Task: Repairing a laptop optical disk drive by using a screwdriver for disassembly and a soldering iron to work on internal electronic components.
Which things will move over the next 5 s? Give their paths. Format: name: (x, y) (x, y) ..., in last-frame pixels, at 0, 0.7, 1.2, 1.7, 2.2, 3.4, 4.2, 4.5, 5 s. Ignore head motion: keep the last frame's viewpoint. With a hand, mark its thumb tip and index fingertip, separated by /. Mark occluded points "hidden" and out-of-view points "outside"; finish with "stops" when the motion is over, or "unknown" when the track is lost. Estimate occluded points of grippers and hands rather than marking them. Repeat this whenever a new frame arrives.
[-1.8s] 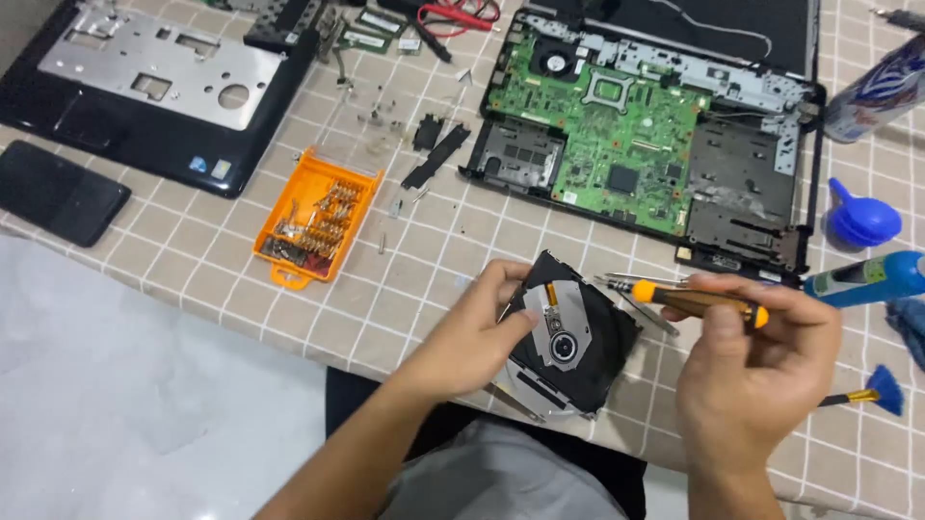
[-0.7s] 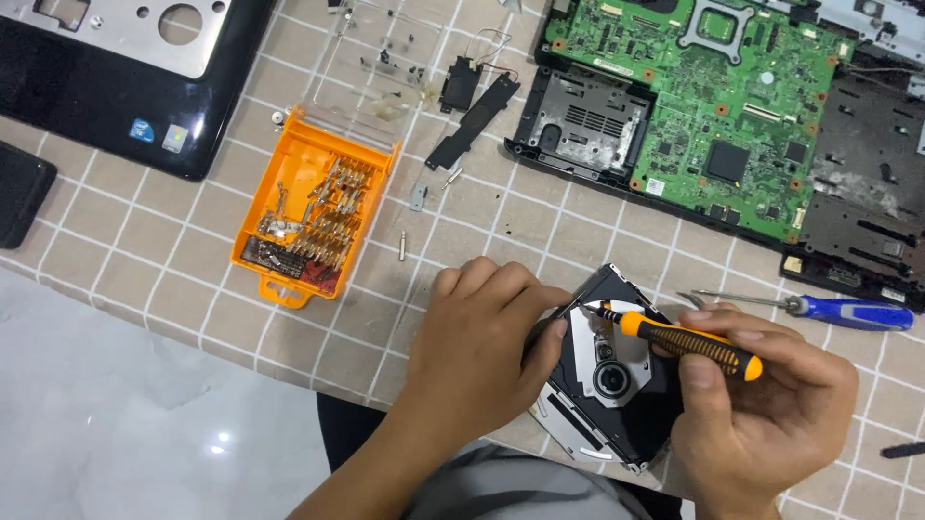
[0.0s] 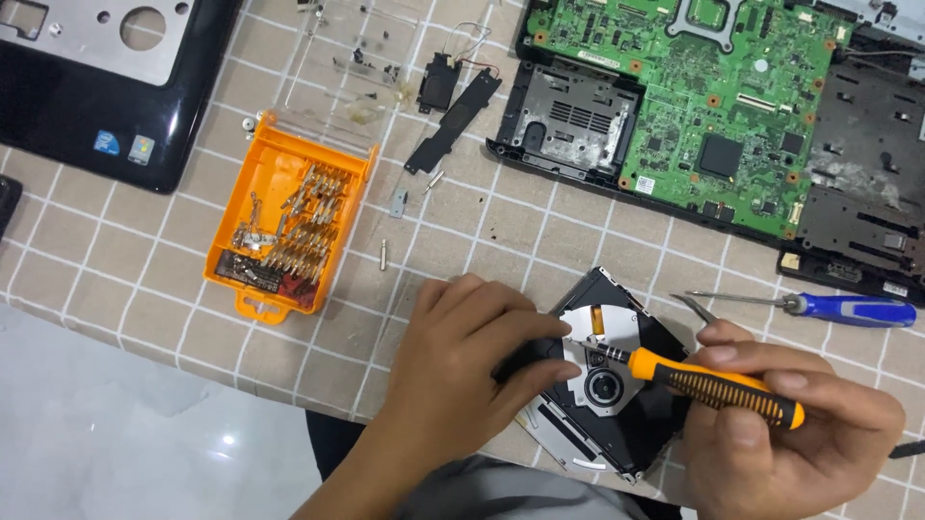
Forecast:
orange and black screwdriver: (697, 381) (679, 381) (673, 387) (668, 384) (669, 383) (669, 353) (659, 350) (668, 348) (664, 362)
left hand: (578, 366)/(560, 330) (564, 345)/(556, 342) (567, 344)/(557, 344) (563, 343)/(558, 344) (558, 339)/(556, 334) (542, 334)/(560, 293) (542, 335)/(563, 290) (545, 334)/(565, 289) (560, 338)/(560, 334)
right hand: (743, 408)/(794, 382) (718, 400)/(771, 372) (698, 417)/(762, 384) (701, 412)/(761, 385) (715, 414)/(766, 391) (698, 375)/(748, 363) (685, 370)/(736, 358) (702, 369)/(753, 356) (724, 387)/(760, 367)

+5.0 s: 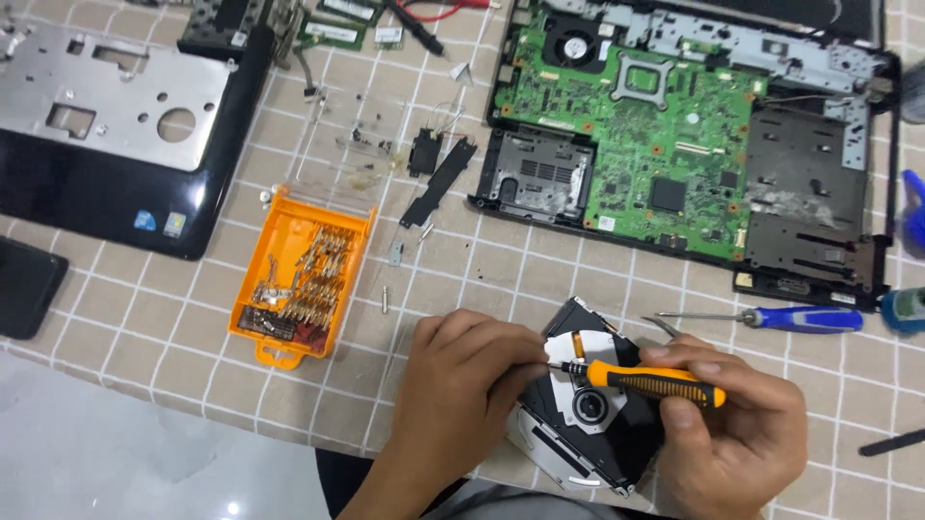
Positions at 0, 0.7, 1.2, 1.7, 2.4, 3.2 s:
black laptop optical drive: (587, 397) (698, 387) (698, 387) hidden hidden hidden
orange and black screwdriver: (640, 380) (767, 364) (814, 354) stops
left hand: (540, 361)/(539, 358) (500, 328)/(504, 316) unknown
right hand: (680, 393)/(710, 374) (785, 397)/(792, 387) outside outside outside outside

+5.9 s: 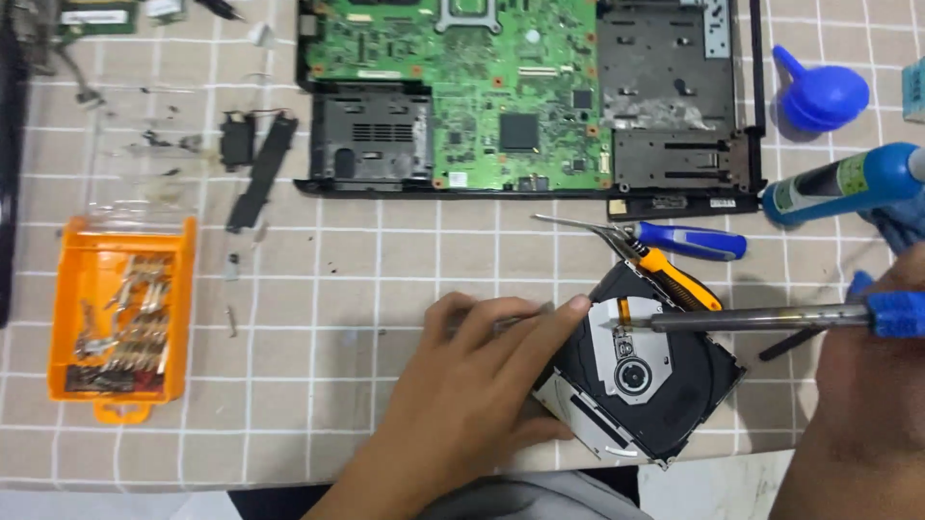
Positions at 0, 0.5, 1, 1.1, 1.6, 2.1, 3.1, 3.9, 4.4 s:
black laptop optical drive: (636, 368) (650, 369) (641, 369) (632, 365) (613, 333) (884, 38) outside outside outside
blue-handled soldering iron: hidden (867, 247) outside outside outside outside outside outside outside
left hand: (566, 435)/(575, 305) (583, 416)/(578, 369) (575, 368)/(546, 276) (591, 369)/(521, 262) (545, 321)/(497, 247) (881, 51)/outside outside outside outside

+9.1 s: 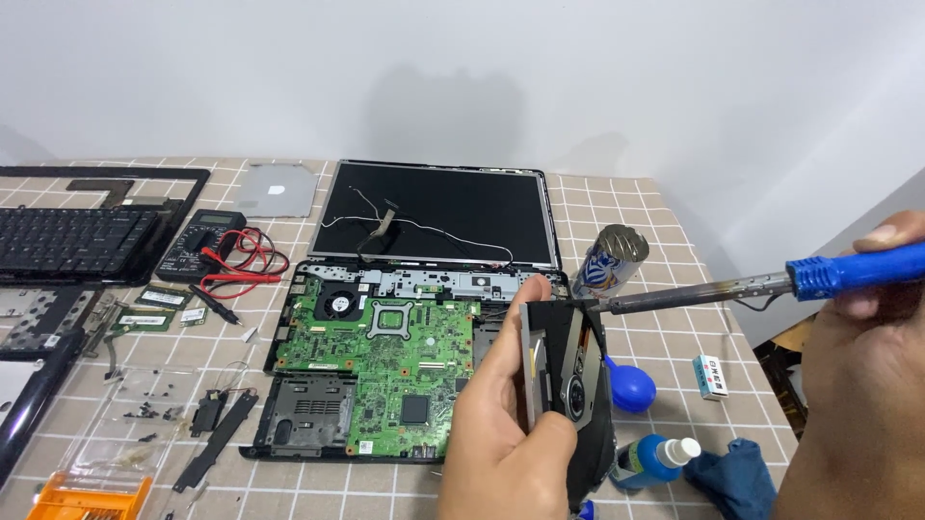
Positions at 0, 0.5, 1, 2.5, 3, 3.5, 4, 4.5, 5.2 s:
right hand: outside/(887, 252) outside/(883, 253) (922, 240)/(887, 255) (915, 244)/(886, 251) (921, 242)/(884, 254) (923, 243)/(890, 255) (907, 252)/(888, 252) (921, 246)/(886, 251) (912, 249)/(887, 250)

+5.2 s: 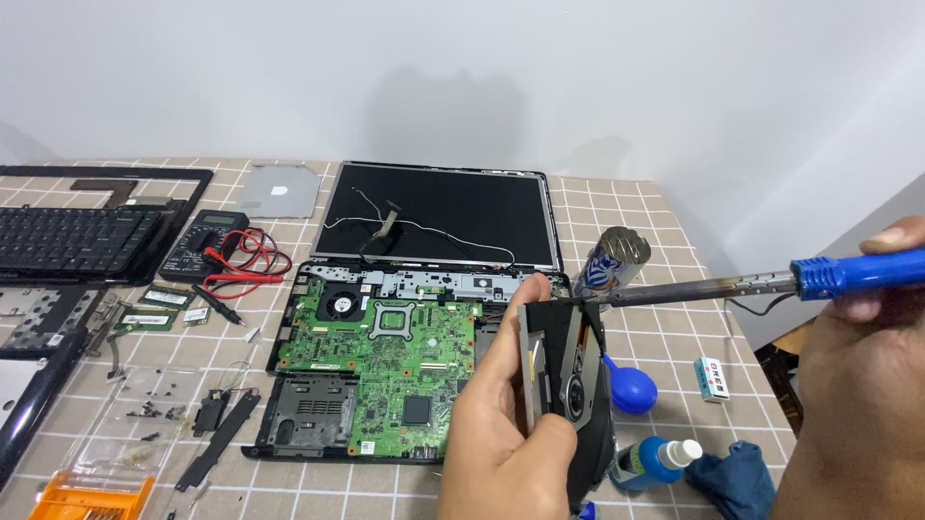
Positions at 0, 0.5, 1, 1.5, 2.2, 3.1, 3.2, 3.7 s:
right hand: (914, 251)/(889, 253) (868, 273)/(871, 255) (916, 251)/(883, 250) (899, 259)/(884, 253) (904, 269)/(876, 252) (904, 252)/(880, 252) (906, 254)/(878, 251) (918, 251)/(883, 254)

